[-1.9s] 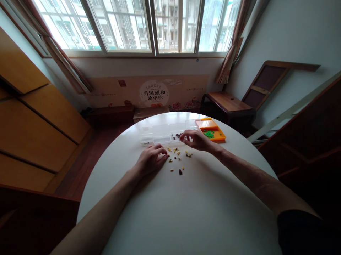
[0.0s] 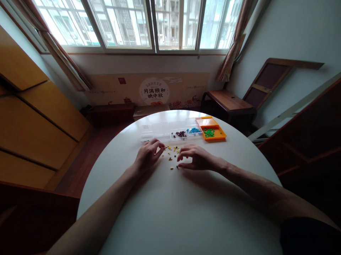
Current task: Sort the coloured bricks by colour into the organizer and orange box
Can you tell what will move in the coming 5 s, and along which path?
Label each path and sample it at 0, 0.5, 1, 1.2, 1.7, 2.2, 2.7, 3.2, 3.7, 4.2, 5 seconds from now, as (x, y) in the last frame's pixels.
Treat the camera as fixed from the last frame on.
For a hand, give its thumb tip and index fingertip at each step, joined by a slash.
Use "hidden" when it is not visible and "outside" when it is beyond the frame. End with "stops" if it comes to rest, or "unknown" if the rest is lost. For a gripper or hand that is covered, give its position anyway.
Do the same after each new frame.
small dark brown brick: (177, 167) (177, 166) (183, 141) (182, 129) hidden hidden hidden hidden hidden hidden hidden
small dark brown brick: (170, 159) (170, 159) (170, 159) (170, 159) (170, 159) (171, 158) (170, 154) (175, 131) hidden hidden hidden
small dark brown brick: (190, 154) (190, 154) (190, 154) (190, 154) (190, 154) (190, 153) (190, 150) (181, 129) hidden hidden hidden
small dark brown brick: (175, 156) (175, 156) (175, 156) (175, 156) (175, 156) (175, 156) (175, 156) (175, 156) (175, 156) (175, 155) (173, 140)
small dark brown brick: hidden hidden hidden hidden hidden hidden hidden (187, 153) (187, 153) (186, 151) (183, 133)
left hand: (164, 148)/(164, 149) (172, 138)/(171, 140) (171, 136)/(171, 138) (170, 147)/(168, 149) (168, 161)/(169, 160) (170, 159)/(170, 159) (169, 154)/(169, 155) (175, 131)/(175, 133) (175, 152)/(175, 152) (174, 155)/(174, 155) (173, 140)/(171, 142)
right hand: (179, 166)/(179, 163) (178, 165)/(178, 166) (184, 142)/(184, 143) (182, 129)/(182, 130) (186, 143)/(186, 143) (191, 154)/(191, 154) (191, 150)/(191, 152) (182, 130)/(180, 131) (189, 152)/(188, 151) (188, 152)/(188, 153) (184, 136)/(183, 136)

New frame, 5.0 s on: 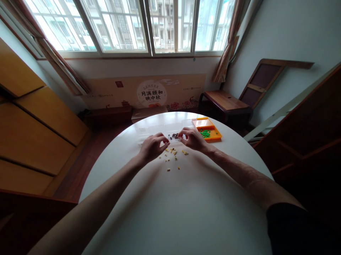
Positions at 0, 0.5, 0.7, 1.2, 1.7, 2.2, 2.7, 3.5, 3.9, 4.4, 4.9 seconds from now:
small dark brown brick: (174, 149) (174, 148) (174, 148) (174, 148) (178, 145) (179, 133) hidden hidden hidden hidden hidden
small dark brown brick: (176, 159) (176, 159) (176, 159) (176, 159) (176, 157) (169, 144) (171, 136) hidden hidden hidden hidden
left hand: (169, 143)/(168, 144) (171, 139)/(170, 140) (168, 146)/(168, 147) (173, 157)/(174, 157) (175, 156)/(175, 157) (168, 144)/(169, 145) (172, 135)/(173, 136) (166, 157)/(167, 149) (165, 157)/(167, 151) (162, 156)/(166, 151) (163, 156)/(166, 156)
right hand: (180, 138)/(179, 139) (175, 149)/(175, 149) (175, 148)/(174, 149) (175, 149)/(175, 149) (179, 146)/(179, 147) (180, 134)/(179, 134) (186, 140)/(185, 142) (187, 151)/(183, 150) (184, 151)/(181, 151) (184, 151)/(182, 152) (183, 154)/(182, 153)

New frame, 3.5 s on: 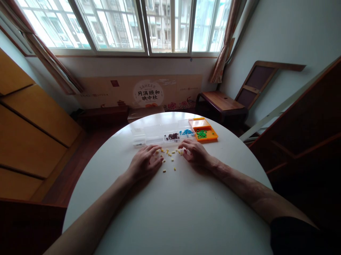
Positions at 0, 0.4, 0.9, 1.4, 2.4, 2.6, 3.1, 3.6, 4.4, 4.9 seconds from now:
small pale yellow brick: hidden hidden hidden hidden (166, 151) (154, 142) hidden hidden hidden hidden
small pale yellow brick: hidden hidden hidden hidden hidden hidden (183, 152) (181, 153) (173, 156) (156, 143)
left hand: (162, 159)/(163, 150) (161, 158)/(163, 152) (158, 157)/(162, 152) (159, 157)/(162, 157) (166, 152)/(166, 152) (154, 141)/(153, 143) (155, 150)/(157, 150) (158, 152)/(158, 153) (173, 159)/(173, 160) (156, 143)/(156, 145)
right hand: (184, 152)/(180, 151) (181, 152)/(178, 152) (181, 152)/(178, 153) (180, 155)/(179, 154) (176, 153)/(175, 154) (178, 149)/(178, 150) (186, 154)/(185, 152) (184, 155)/(182, 154) (174, 161)/(174, 159) (180, 153)/(178, 151)

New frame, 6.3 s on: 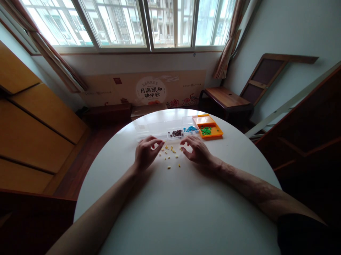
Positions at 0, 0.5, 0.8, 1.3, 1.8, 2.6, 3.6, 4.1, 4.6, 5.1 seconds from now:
small pale yellow brick: hidden (181, 147) (178, 150) (177, 154) (177, 154) (158, 144) (154, 137) hidden hidden hidden
left hand: (163, 143)/(163, 145) (158, 139)/(157, 141) (174, 152)/(174, 150) (177, 154)/(177, 155) (177, 155)/(177, 156) (157, 143)/(158, 145) (153, 138)/(153, 137) (153, 143)/(155, 141) (153, 144)/(156, 143) (159, 155)/(159, 157)
right hand: (182, 148)/(181, 147) (182, 148)/(181, 150) (179, 151)/(179, 152) (178, 155)/(178, 155) (178, 156)/(179, 154) (179, 154)/(180, 155) stops

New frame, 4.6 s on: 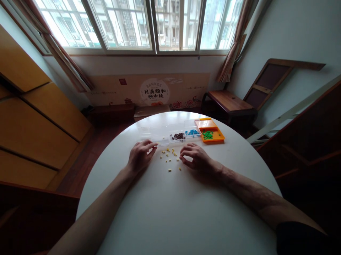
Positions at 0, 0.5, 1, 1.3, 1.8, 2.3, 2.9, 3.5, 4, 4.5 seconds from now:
pale yellow brick: (169, 171) (169, 171) (169, 171) (169, 171) (169, 171) (169, 171) (169, 171) (169, 171) (170, 169) (159, 141)
small pale yellow brick: (177, 160) (177, 160) (177, 160) (177, 160) (177, 160) (178, 159) (177, 159) (162, 148) hidden hidden
left hand: (155, 146)/(158, 145) (161, 157)/(160, 159) (158, 145)/(159, 145) (164, 153)/(164, 152) (157, 142)/(158, 139) (172, 160)/(173, 158) (176, 159)/(175, 160) (163, 149)/(162, 149) (169, 168)/(169, 171) (158, 141)/(159, 140)

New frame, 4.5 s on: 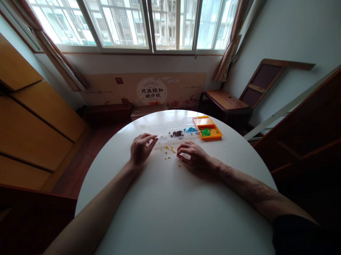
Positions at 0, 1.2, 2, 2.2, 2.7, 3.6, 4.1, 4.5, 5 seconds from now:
small yellow brick: hidden hidden (167, 150) (167, 150) (166, 151) (153, 141) stops
left hand: (156, 139)/(157, 137) (157, 141)/(158, 141) (166, 152)/(166, 153) (166, 151)/(166, 153) (166, 151)/(165, 153) (152, 141)/(151, 143) (143, 153)/(140, 154) stops

